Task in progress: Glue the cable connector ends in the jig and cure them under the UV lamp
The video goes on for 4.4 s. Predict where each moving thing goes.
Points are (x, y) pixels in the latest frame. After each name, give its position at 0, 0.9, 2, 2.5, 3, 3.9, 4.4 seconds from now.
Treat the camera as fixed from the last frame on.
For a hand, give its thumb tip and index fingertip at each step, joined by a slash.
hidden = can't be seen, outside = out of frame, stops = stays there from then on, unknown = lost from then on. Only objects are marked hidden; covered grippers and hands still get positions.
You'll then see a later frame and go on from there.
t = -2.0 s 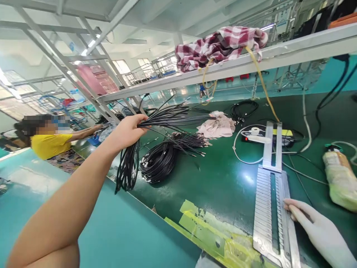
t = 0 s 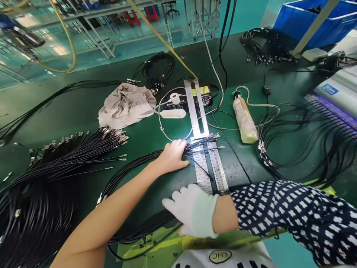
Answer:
bundle of black cables with metal connectors: (123, 175) (114, 182) (120, 177) stops
left hand: (189, 160)/(190, 147) (174, 166)/(179, 163) (192, 155)/(197, 151) (186, 153)/(194, 150) (186, 153)/(195, 150) (192, 161)/(196, 159) (184, 155)/(195, 154)
right hand: (177, 227)/(172, 204) (214, 142)/(209, 134) (218, 142)/(213, 135) stops

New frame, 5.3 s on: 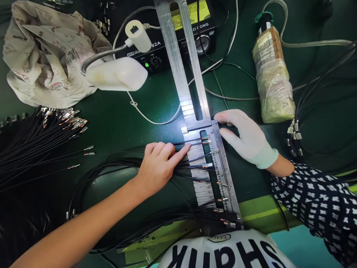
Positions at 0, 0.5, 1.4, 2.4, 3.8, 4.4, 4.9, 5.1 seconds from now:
left hand: (174, 155)/(188, 146) (190, 163)/(194, 161) (178, 159)/(190, 150) (163, 156)/(165, 153) (161, 131)/(165, 125) (178, 160)/(187, 153) (180, 157)/(192, 150) (182, 158)/(195, 150)

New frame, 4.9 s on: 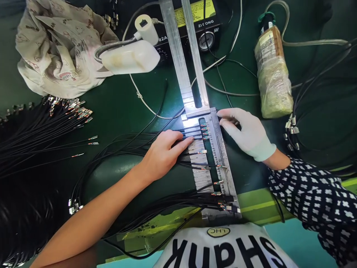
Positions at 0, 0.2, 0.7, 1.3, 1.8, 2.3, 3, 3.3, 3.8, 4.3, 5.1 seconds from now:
left hand: (181, 146)/(194, 140) (183, 148)/(196, 140) (177, 150)/(190, 141) (185, 152)/(198, 147) (188, 149)/(202, 144) (189, 151)/(204, 144) (186, 155)/(200, 144) (190, 160)/(200, 150) (198, 169)/(196, 169) (191, 158)/(195, 156) (186, 154)/(196, 150)

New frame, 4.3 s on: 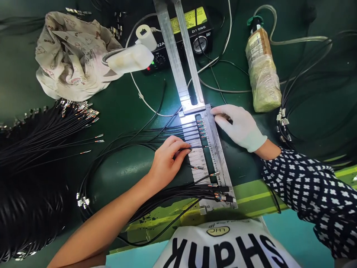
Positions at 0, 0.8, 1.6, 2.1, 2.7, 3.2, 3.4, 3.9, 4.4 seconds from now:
left hand: (187, 150)/(191, 149) (182, 147)/(192, 142) (182, 147)/(192, 144) (184, 146)/(192, 143) (176, 153)/(189, 144) (178, 164)/(184, 160) (181, 156)/(193, 150) (186, 151)/(197, 146) (182, 157)/(193, 148)

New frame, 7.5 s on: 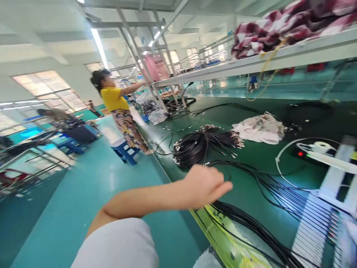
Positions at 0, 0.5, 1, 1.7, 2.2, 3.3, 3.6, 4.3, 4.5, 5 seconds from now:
single black cable with metal connector: (215, 190) (204, 163) (213, 134) (242, 177) (245, 184) (246, 185) (245, 186) (243, 183) stops
left hand: (232, 187)/(215, 191) (212, 155)/(210, 156) (225, 131)/(225, 133) (284, 209)/(288, 209) (311, 215)/(316, 219) (321, 226)/(329, 232) (308, 221)/(329, 231) (319, 232)/(332, 235) (315, 249)/(312, 248) outside

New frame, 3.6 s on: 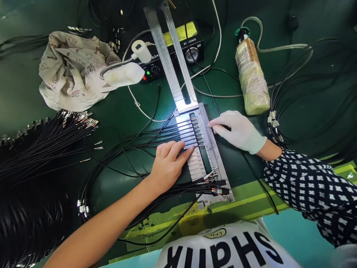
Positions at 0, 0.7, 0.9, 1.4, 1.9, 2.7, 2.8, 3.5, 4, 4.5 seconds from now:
left hand: (184, 155)/(195, 148) (193, 156)/(199, 145) (194, 181)/(195, 177) (208, 184)/(208, 178) (179, 177)/(179, 178) (184, 159)/(192, 154) (184, 158)/(193, 153) (185, 163)/(192, 154) (186, 193)/(187, 190) (175, 184)/(176, 180)
right hand: (214, 126)/(208, 126) (216, 126)/(209, 127) (216, 127)/(209, 127) (219, 173)/(218, 172) (218, 152)/(220, 154) (219, 142)/(214, 141) (219, 141)/(214, 140) (219, 140)/(215, 139) (220, 142)/(215, 141) (219, 142)/(214, 142)

